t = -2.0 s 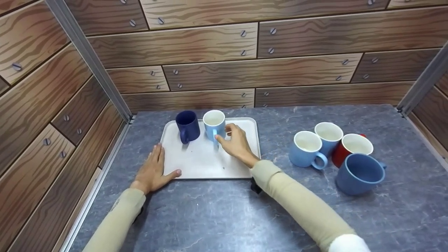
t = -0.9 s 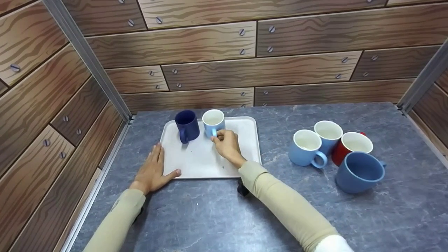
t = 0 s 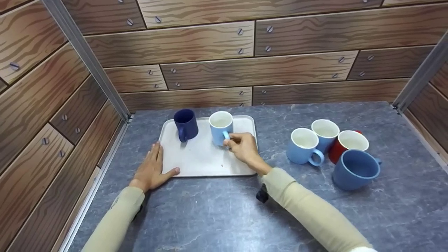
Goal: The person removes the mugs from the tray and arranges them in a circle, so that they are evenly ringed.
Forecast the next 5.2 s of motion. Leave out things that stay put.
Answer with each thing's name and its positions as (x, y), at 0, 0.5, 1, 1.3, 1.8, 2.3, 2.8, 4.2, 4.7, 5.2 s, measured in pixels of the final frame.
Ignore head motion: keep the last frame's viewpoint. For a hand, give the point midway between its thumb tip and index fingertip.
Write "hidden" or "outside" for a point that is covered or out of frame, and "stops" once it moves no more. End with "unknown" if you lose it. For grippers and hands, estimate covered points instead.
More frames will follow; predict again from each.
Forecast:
light blue mug with white interior: (221, 127) (235, 132) (251, 135) (261, 139) (276, 150) (287, 161) (301, 169) stops
right hand: (230, 142) (246, 150) (262, 153) (271, 158) (288, 169) (301, 180) (316, 188) (329, 168) (323, 157) (286, 146)

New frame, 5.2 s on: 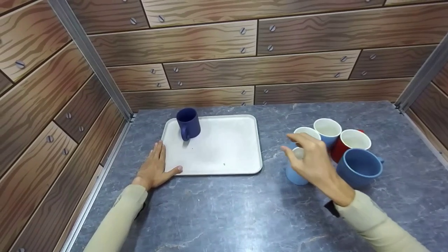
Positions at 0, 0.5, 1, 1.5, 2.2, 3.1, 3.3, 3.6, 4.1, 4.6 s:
dark navy mug: (188, 123) (188, 123) (188, 123) (188, 123) (188, 122) (189, 123) (189, 124) (193, 128) (208, 134) (229, 139)
right hand: (289, 145) (262, 140) (239, 137) (214, 136) (193, 136) (196, 138) (198, 140) (205, 142) (224, 148) (246, 156)

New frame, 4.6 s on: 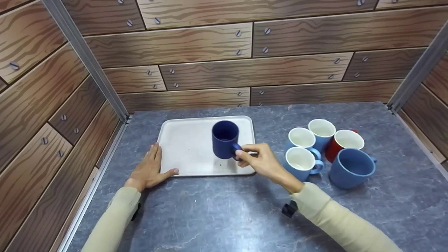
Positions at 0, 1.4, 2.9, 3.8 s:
dark navy mug: (225, 139) (272, 163) (329, 185) (325, 182)
right hand: (242, 156) (295, 182) (354, 201) (347, 195)

